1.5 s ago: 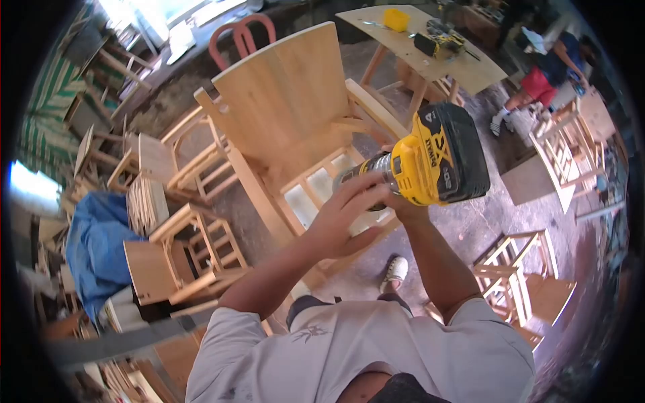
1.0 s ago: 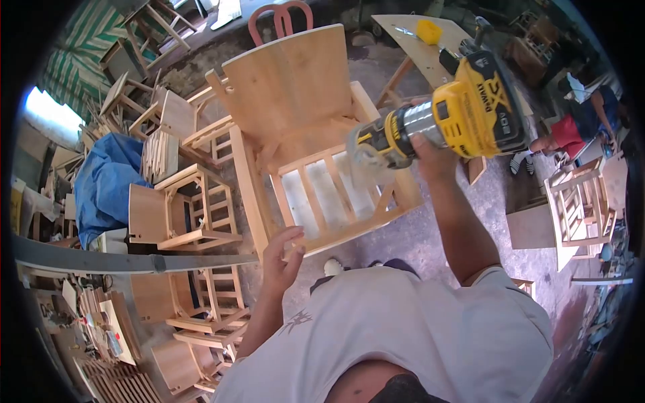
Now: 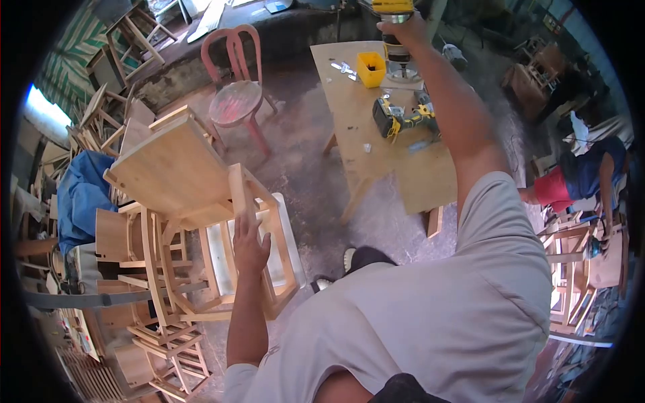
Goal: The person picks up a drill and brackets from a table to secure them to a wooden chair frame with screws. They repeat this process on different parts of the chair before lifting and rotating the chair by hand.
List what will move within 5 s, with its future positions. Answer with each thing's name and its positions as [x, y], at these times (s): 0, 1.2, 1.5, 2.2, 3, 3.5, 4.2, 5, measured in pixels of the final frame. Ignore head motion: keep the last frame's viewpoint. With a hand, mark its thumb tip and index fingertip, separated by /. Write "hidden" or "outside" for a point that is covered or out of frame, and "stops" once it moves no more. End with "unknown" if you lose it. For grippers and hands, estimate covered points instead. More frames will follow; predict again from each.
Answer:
yellow cordless trim router: [397, 36] [382, 45] [388, 48] [398, 63] stops
yellow and black DeWalt cordless drill: [411, 118] [411, 118] [411, 118] [411, 118] [429, 125] [418, 126] [186, 203] [168, 204]
small flat metal bracket: hidden hidden hidden [351, 69] [307, 156] [217, 245] [173, 232] [170, 227]
right hand: [380, 28]/[399, 15] [382, 55]/[395, 45] [383, 56]/[394, 45] [420, 129]/[413, 133] [425, 125]/[420, 127] [412, 126]/[408, 127] [191, 214]/[196, 216] [174, 215]/[177, 214]

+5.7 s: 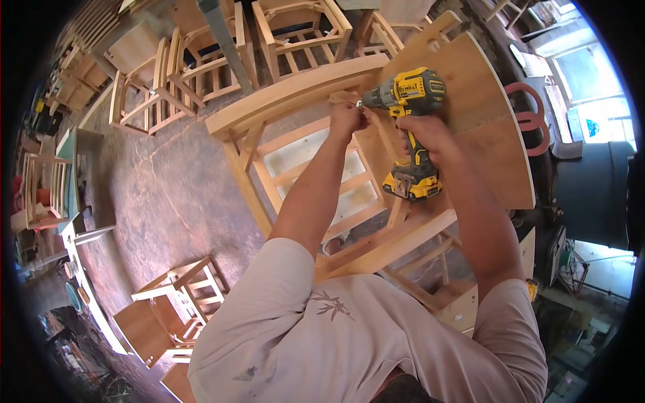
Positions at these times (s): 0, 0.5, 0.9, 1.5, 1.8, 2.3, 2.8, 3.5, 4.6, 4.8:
yellow and black DeWalt cordless drill: [411, 116] [411, 114] [408, 108] [390, 97] [392, 100] [396, 100] [430, 98] [461, 289] [432, 263] [437, 252]
small flat metal bracket: [359, 104] [358, 104] [358, 104] [358, 107] [358, 107] [359, 106] [359, 105] [372, 188] [401, 200] [400, 200]
left hand: [361, 108]/[364, 110] [359, 108]/[363, 111] [360, 108]/[364, 111] [357, 111]/[365, 115] [360, 110]/[366, 113] [358, 110]/[367, 113] [358, 107]/[362, 109] [370, 187]/[367, 191] [404, 201]/[396, 202] [403, 199]/[395, 202]
right hand: [399, 122]/[401, 128] [398, 121]/[400, 126] [396, 116]/[400, 122] [385, 108]/[389, 109] [386, 111]/[390, 112] [384, 111]/[390, 112] [410, 107]/[418, 114] [452, 284]/[451, 268] [415, 254]/[414, 253] [420, 243]/[417, 244]

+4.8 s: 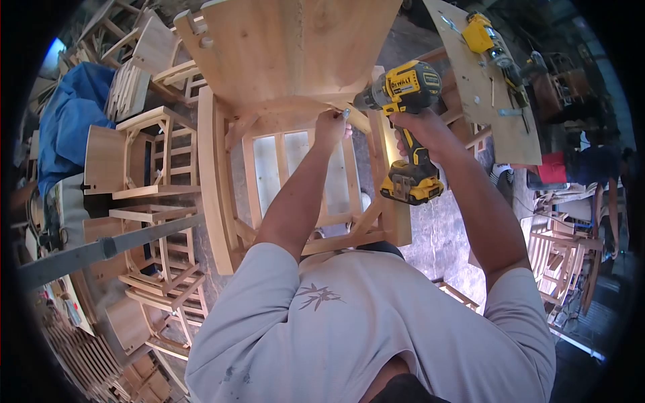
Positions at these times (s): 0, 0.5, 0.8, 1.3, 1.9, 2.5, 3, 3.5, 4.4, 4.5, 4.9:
yellow and black DeWalt cordless drill: [408, 111] [394, 107] [390, 106] [386, 106] [384, 107] [377, 103] [379, 101] [377, 102] [477, 202] [475, 223] [458, 258]
small flat metal bracket: [346, 115] [347, 112] [347, 112] [348, 113] [348, 113] [348, 113] hidden hidden [364, 160] [358, 182] [362, 221]
left hand: [346, 112]/[346, 120] [346, 112]/[349, 119] [346, 113]/[348, 118] [345, 114]/[348, 118] [345, 114]/[349, 118] [345, 112]/[350, 116] [345, 112]/[348, 116] [344, 115]/[349, 117] [361, 158]/[360, 159] [354, 182]/[351, 186] [359, 219]/[355, 220]
right hand: [394, 120]/[394, 121] [378, 113]/[380, 118] [376, 113]/[379, 119] [372, 111]/[376, 117] [369, 112]/[373, 116] [363, 115]/[368, 116] [365, 114]/[370, 114] [362, 115]/[368, 117] [467, 206]/[462, 198] [461, 228]/[460, 218] [447, 268]/[446, 259]

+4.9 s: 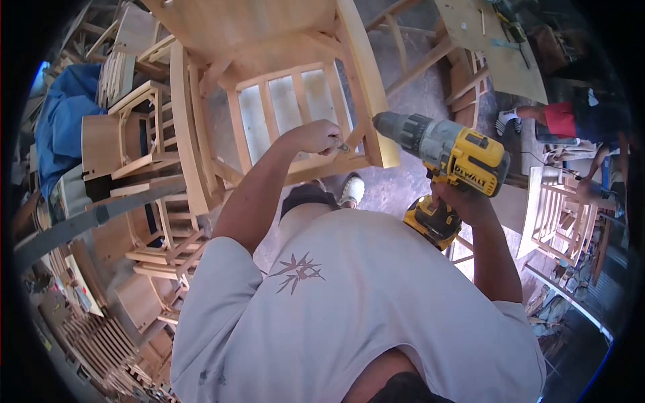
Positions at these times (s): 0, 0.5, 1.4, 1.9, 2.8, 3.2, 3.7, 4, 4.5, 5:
yellow and black DeWalt cordless drill: [451, 173] [417, 214] [395, 203] [396, 203] [394, 182] [393, 177] [394, 181] [435, 195] [476, 169] [400, 131]
left hand: [339, 145]/[336, 147] [338, 147]/[333, 150] [346, 148]/[341, 152] [345, 150]/[342, 154] [346, 150]/[340, 155] [344, 153]/[342, 158] [346, 155]/[345, 156] [344, 151]/[343, 151] [334, 190]/[331, 191] [279, 181]/[279, 177]
right hand: [439, 186]/[437, 176] [400, 226]/[402, 215] [378, 210]/[379, 206] [378, 210]/[379, 208] [375, 194]/[379, 190] [374, 188]/[378, 187] [376, 192]/[381, 187] [413, 208]/[417, 198] [462, 184]/[462, 169] [395, 154]/[384, 142]

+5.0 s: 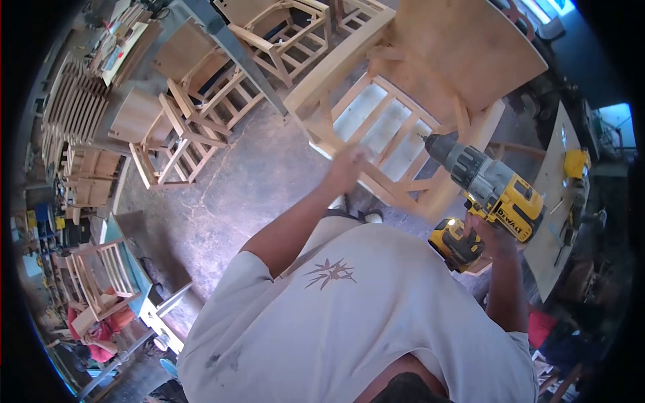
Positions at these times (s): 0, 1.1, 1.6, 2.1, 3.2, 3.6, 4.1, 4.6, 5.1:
yellow and black DeWalt cordless drill: [489, 209] [466, 127] [433, 110] [418, 112] [396, 104] [402, 110] [402, 114] [408, 121] [411, 124]
small flat metal bracket: hidden [332, 122] [335, 124] [343, 128] [340, 128] [344, 132] hidden hidden hidden
left hand: [368, 160]/[370, 158] [335, 120]/[338, 118] [338, 122]/[343, 117] [348, 126]/[354, 120] [345, 127]/[355, 122] [349, 130]/[360, 127] [353, 131]/[364, 129] [362, 133]/[373, 135] [363, 134]/[374, 135]
right hand: [473, 218]/[474, 206] [460, 143]/[457, 139] [430, 127]/[427, 125] [417, 130]/[413, 126] [398, 121]/[395, 118] [403, 127]/[401, 125] [404, 126]/[404, 123] [412, 136]/[414, 132] [414, 140]/[414, 136]

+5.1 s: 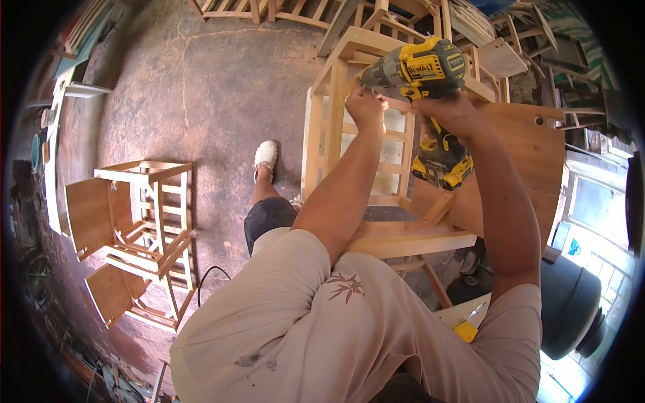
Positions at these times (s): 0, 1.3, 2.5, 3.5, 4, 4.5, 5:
yellow and black DeWalt cordless drill: [428, 93] [425, 96] [414, 93] [479, 128] [496, 279] [478, 315] [461, 368]
small flat metal bracket: hidden hidden hidden [369, 92] [398, 96] [398, 113] [398, 134]
left hand: [368, 82]/[376, 93] [368, 88]/[374, 98] [368, 94]/[376, 99] [368, 93]/[378, 92] [396, 103]/[398, 107] [373, 119]/[372, 116] [393, 141]/[382, 149]
right hand: [417, 104]/[418, 107] [417, 109]/[418, 111] [402, 106]/[411, 109] [476, 140]/[471, 139] [490, 283]/[486, 258] [471, 318]/[472, 295] [462, 361]/[465, 348]

